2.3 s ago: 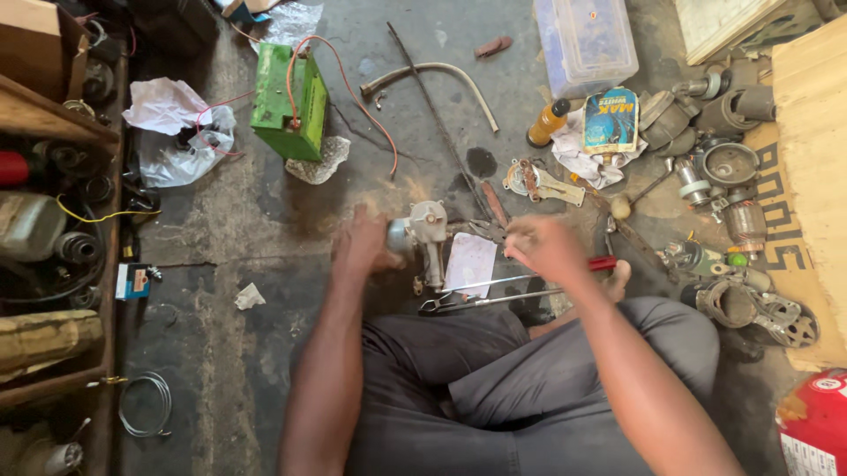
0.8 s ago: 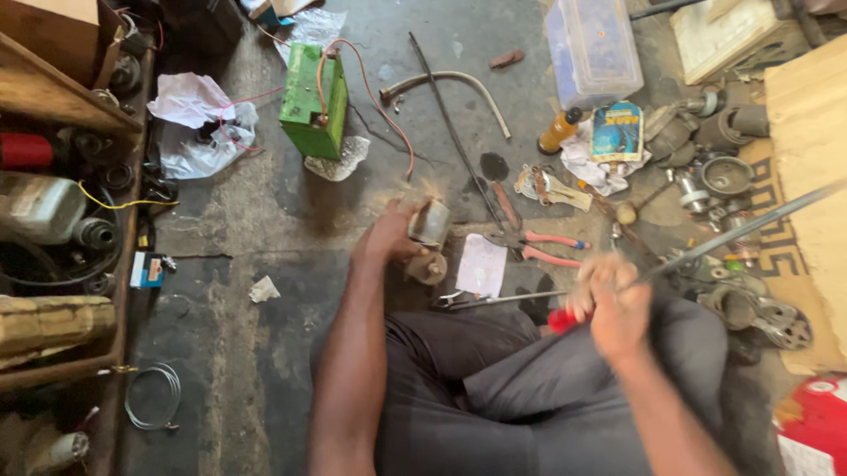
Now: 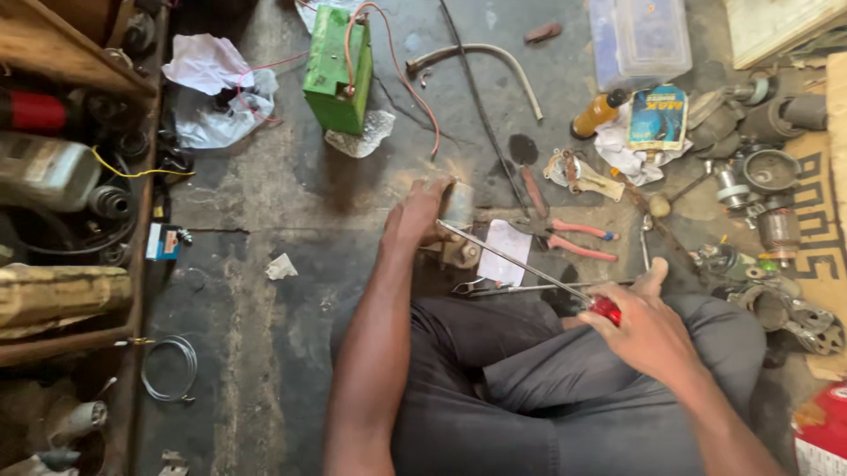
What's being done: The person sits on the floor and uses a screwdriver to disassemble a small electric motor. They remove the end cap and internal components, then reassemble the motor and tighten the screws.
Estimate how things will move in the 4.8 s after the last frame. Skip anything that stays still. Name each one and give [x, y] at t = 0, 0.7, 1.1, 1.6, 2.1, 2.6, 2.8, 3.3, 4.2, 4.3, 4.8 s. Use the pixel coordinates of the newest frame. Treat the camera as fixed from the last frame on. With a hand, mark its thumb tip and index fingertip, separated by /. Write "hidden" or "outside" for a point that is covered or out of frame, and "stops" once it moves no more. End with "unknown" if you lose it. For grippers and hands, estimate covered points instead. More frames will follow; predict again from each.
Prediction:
long red-handled screwdriver: [545, 278] [586, 319] [592, 314] [589, 307] [592, 302] [590, 300] [592, 299] [571, 298] stops
right hand: [588, 317]/[597, 295] [627, 361]/[618, 322] [632, 357]/[625, 319] [632, 347]/[628, 316] [641, 344]/[638, 317] [641, 341]/[638, 313] [639, 338]/[642, 316] [634, 332]/[609, 295] [616, 340]/[606, 321] [613, 338]/[615, 334] [602, 318]/[609, 335]

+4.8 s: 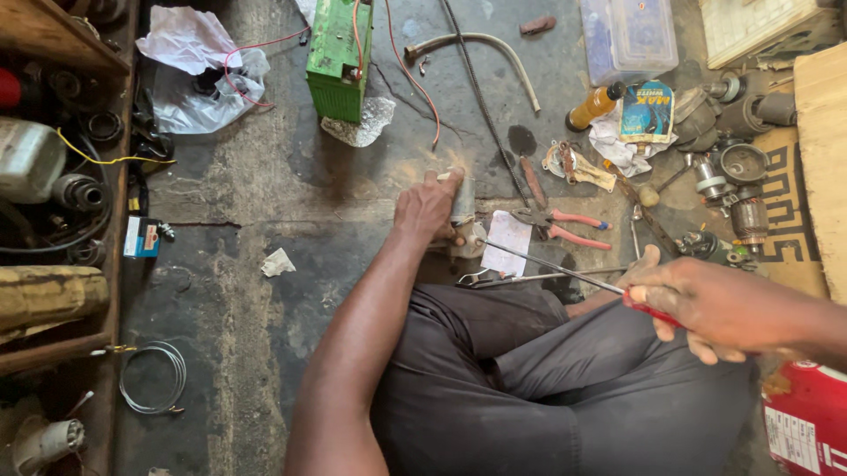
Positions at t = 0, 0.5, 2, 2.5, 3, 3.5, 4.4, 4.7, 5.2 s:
long red-handled screwdriver: [596, 283] [589, 289] [587, 280] [588, 272] [592, 255] [592, 253] [591, 263] [595, 272] [590, 260]
right hand: [629, 297]/[632, 313] [643, 320]/[638, 315] [641, 318]/[638, 310] [658, 311]/[623, 267] [657, 285]/[672, 286] [669, 274]/[630, 244] [652, 287]/[659, 289] [643, 294]/[658, 299] [644, 283]/[651, 284]

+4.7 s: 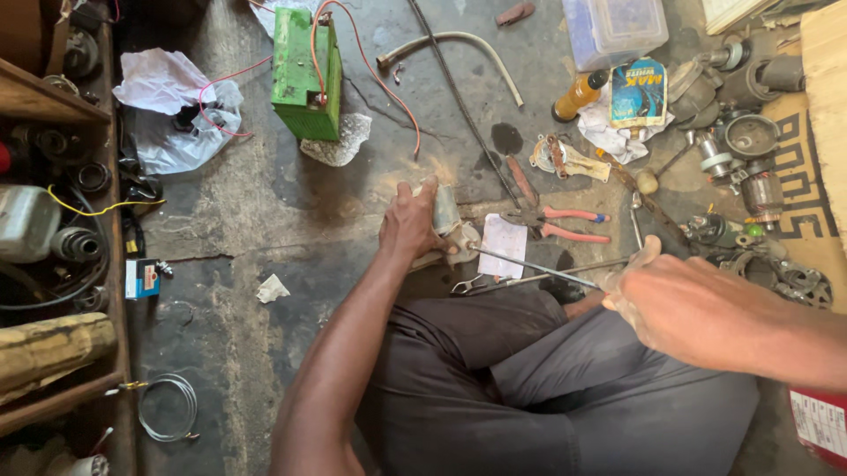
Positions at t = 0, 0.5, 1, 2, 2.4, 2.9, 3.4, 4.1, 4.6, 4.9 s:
long red-handled screwdriver: [582, 283] [575, 271] [584, 274] [579, 297] [569, 311] [569, 309] [584, 297] [576, 267] [580, 271] [576, 259]
left hand: [452, 251]/[433, 179] [449, 253]/[431, 179] [451, 249]/[432, 177] [446, 253]/[432, 180] [444, 253]/[431, 179] [441, 251]/[432, 180] [437, 246]/[429, 180] stops
right hand: [633, 305]/[651, 308] [632, 294]/[642, 292] [623, 289]/[652, 296] [620, 331]/[619, 319] [605, 336]/[590, 319] [609, 335]/[589, 317] [603, 316]/[603, 311] [623, 282]/[619, 276] [627, 300]/[632, 287] [641, 279]/[637, 267]

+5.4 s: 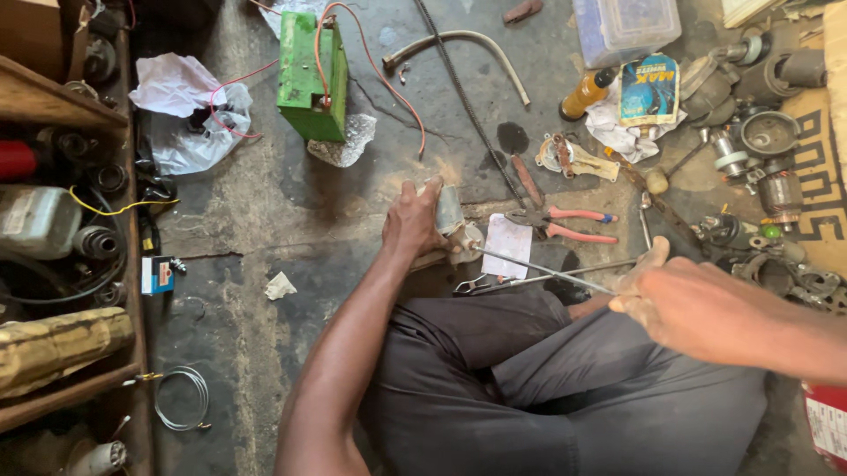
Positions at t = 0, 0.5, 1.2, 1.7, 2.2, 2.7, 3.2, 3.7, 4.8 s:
long red-handled screwdriver: [590, 286] [583, 306] [583, 307] [582, 312] [576, 329] [574, 320] [572, 332] [565, 335] [628, 328]
left hand: [453, 251]/[440, 180] [451, 251]/[439, 179] [449, 248]/[434, 178] [451, 252]/[433, 180] [439, 236]/[433, 182] [448, 249]/[468, 236] [459, 249]/[469, 238] [462, 245]/[469, 234] [527, 218]/[543, 210]
right hand: [633, 308]/[638, 308] [632, 343]/[626, 331] [616, 342]/[623, 340] [611, 337]/[602, 325] [584, 345]/[581, 362] [582, 338]/[576, 324] [590, 344]/[582, 356] [581, 340]/[568, 351] [666, 354]/[639, 348]

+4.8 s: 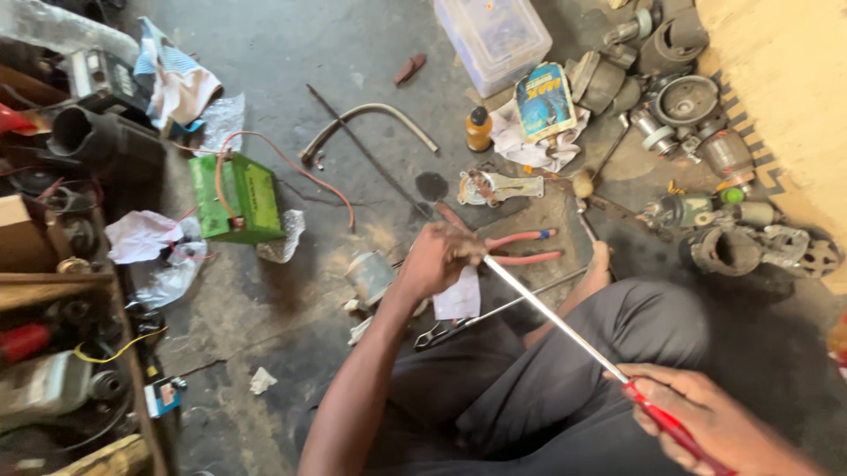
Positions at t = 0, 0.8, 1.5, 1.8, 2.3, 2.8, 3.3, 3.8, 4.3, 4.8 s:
long red-handled screwdriver: [598, 357] [638, 341] [528, 286] [469, 254] [484, 267] [495, 272] stops
pink-handled pliers: [510, 250] [510, 250] [510, 250] [510, 250] [510, 250] [496, 254] [493, 252] [497, 244] [496, 243] [473, 291]
left hand: [470, 264]/[483, 253] [494, 188]/[486, 180] [347, 274]/[335, 259] [389, 293]/[366, 244] [393, 294]/[374, 244] [394, 307]/[371, 240] [399, 298]/[368, 240] [402, 294]/[357, 236] [388, 296]/[353, 283] [407, 297]/[366, 264]
right hand: [632, 385]/[613, 379] [676, 372]/[642, 367] [568, 326]/[561, 306] [517, 282]/[508, 260] [532, 294]/[502, 264] [511, 250]/[506, 241] [508, 259]/[500, 234] [518, 255]/[506, 218] [501, 267]/[505, 224] [466, 315]/[463, 273]

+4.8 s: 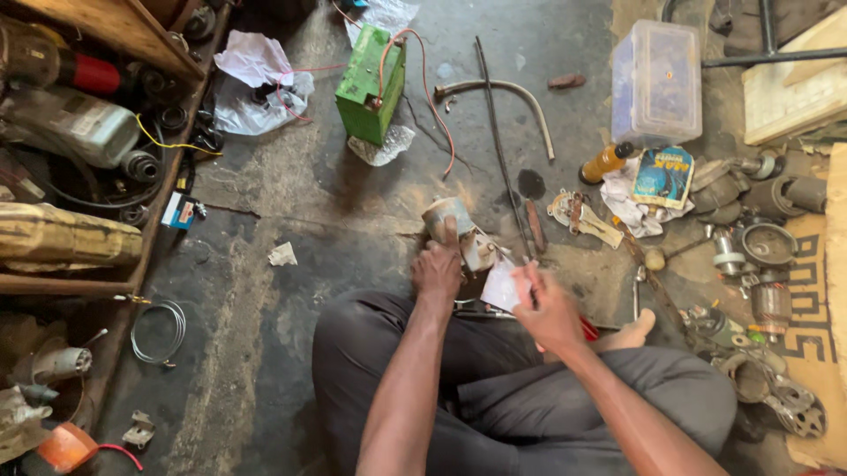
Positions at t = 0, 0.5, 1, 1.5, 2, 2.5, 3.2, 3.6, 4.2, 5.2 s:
small grey electric gear motor: [457, 231] [457, 215] [466, 208] [476, 218] [497, 218] [528, 247] [533, 254] [535, 252] [535, 249] [518, 276]
pink-handled pliers: [532, 288] [653, 266] [620, 239] [540, 278] [534, 282] [561, 310] [561, 310] [561, 310] [561, 310] hidden
left hand: [455, 265]/[444, 215] [456, 240]/[455, 216] [463, 237]/[465, 219] [482, 244]/[451, 218] [477, 230]/[481, 234] [491, 256]/[507, 258] [477, 239]/[517, 260] [512, 284]/[515, 254] [519, 287]/[518, 249] [498, 310]/[520, 236]
right hand: [520, 304]/[534, 269] [590, 277]/[611, 250] [591, 272]/[633, 232] [549, 305]/[557, 283] [551, 306]/[554, 278] [590, 252]/[561, 231] [579, 270]/[574, 241] [588, 262]/[570, 250] [551, 282]/[569, 236] [505, 291]/[540, 247]

